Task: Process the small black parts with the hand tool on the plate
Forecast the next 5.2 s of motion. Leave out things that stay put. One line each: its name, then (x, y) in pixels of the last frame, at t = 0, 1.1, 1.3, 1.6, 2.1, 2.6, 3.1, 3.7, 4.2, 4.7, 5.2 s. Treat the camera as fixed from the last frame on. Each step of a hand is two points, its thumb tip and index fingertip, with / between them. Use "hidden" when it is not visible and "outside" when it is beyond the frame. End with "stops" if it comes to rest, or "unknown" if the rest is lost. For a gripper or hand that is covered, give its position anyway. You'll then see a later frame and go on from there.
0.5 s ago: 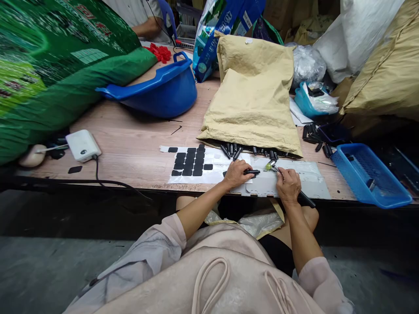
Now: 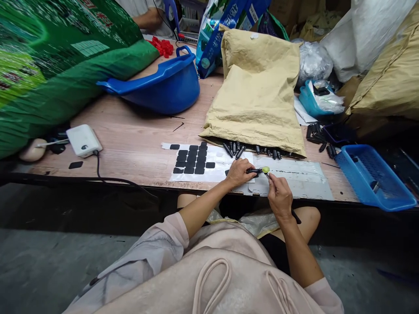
small hammer with yellow tip and black handle: (280, 193) (296, 182) (296, 182) (296, 182) (296, 183) (295, 181) (295, 183) (296, 183) (297, 184) (282, 191) (286, 187)
small black pen-shaped part: (253, 171) (254, 172) (254, 172) (267, 202) hidden hidden hidden hidden hidden hidden hidden
left hand: (256, 174)/(254, 171) (255, 175)/(253, 172) (255, 175)/(253, 171) (265, 207)/(263, 202) (251, 221)/(254, 216) (274, 113)/(275, 115) (256, 149)/(260, 152) (257, 177)/(259, 169) (256, 173)/(257, 169) stops
right hand: (273, 180)/(269, 173) (283, 173)/(281, 168) (283, 172)/(281, 168) (282, 172)/(281, 168) (282, 173)/(280, 168) (282, 172)/(280, 168) (281, 172)/(280, 168) (282, 172)/(280, 169) (284, 171)/(282, 169) (272, 177)/(268, 168) (275, 173)/(272, 165)

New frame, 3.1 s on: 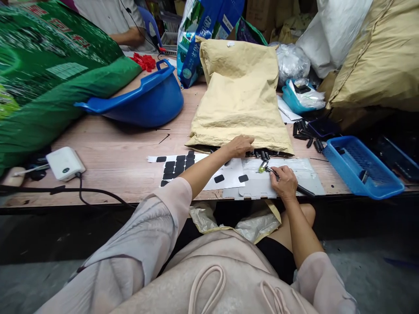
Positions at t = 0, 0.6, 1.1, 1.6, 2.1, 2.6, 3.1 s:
small hammer with yellow tip and black handle: (287, 181) (287, 181) (288, 182) (272, 191) (276, 187) (283, 179) (284, 180)
left hand: (244, 152)/(249, 154) (248, 179)/(250, 171) (247, 175)/(247, 171) (247, 175)/(248, 172) (248, 175)/(248, 171) (245, 167)/(242, 174) (246, 167)/(243, 175)
right hand: (272, 172)/(270, 168) (272, 172)/(271, 168) (274, 170)/(272, 168) (261, 178)/(257, 169) (264, 174)/(261, 166) (268, 171)/(265, 166) (269, 171)/(265, 166)

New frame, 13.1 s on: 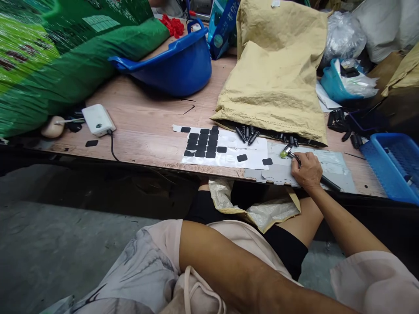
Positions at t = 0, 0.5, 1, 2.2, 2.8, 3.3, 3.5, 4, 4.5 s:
small hammer with yellow tip and black handle: (310, 169) (311, 170) (313, 172) (309, 170) (295, 175) (290, 179) (292, 177) (302, 172) (306, 173)
small black pen-shaped part: (240, 134) (240, 134) (240, 134) (262, 158) stops
right hand: (293, 160)/(293, 155) (295, 159)/(295, 155) (298, 162)/(298, 157) (294, 160)/(293, 156) (287, 165)/(283, 157) (280, 164)/(275, 155) (282, 162)/(277, 152) (292, 160)/(288, 152) (291, 160)/(289, 156)

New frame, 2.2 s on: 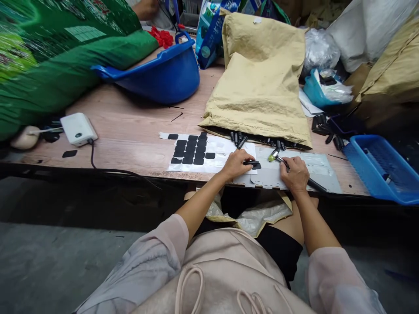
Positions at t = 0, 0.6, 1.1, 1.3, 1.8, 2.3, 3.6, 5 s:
small hammer with yellow tip and black handle: (297, 173) (283, 178) (278, 183) (279, 180) (289, 175) stops
small black pen-shaped part: (251, 162) (250, 162) (251, 162) (251, 162) (251, 162) (250, 163) (251, 161) (255, 182)
left hand: (249, 165)/(253, 160) (249, 166)/(251, 163) (250, 165)/(252, 163) (250, 165)/(252, 163) (249, 166)/(252, 162) (249, 166)/(251, 163) (249, 162)/(251, 162) (254, 187)/(257, 182)
right hand: (282, 163)/(281, 159) (275, 169)/(271, 161) (267, 168)/(263, 159) (269, 166)/(264, 156) (279, 163)/(276, 155) (280, 164)/(278, 159) stops

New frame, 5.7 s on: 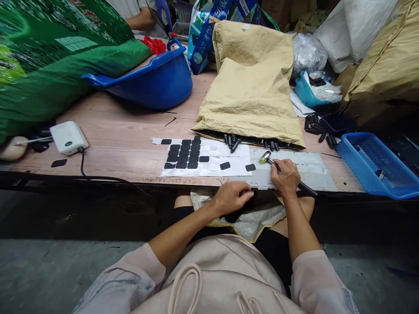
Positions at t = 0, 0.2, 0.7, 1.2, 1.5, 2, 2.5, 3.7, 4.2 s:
small hammer with yellow tip and black handle: (289, 175) (289, 175) (289, 176) (291, 180) (285, 184) (286, 183) (285, 186) (291, 177) (299, 179)
small black pen-shaped part: (236, 145) (235, 146) (242, 155) (259, 167) (259, 167) (260, 168) stops
left hand: (249, 191)/(248, 191) (237, 152)/(233, 150) (241, 159)/(239, 157) (256, 172)/(258, 166) (256, 172)/(259, 167) (257, 172)/(257, 168) (258, 172)/(257, 169) (259, 176)/(257, 170) (257, 175)/(256, 170)
right hand: (274, 165)/(272, 161) (274, 165)/(272, 161) (274, 165)/(272, 161) (284, 168)/(282, 160) (277, 173)/(273, 166) (278, 173)/(273, 166) (275, 174)/(270, 168) (282, 169)/(277, 162) (285, 167)/(283, 161)

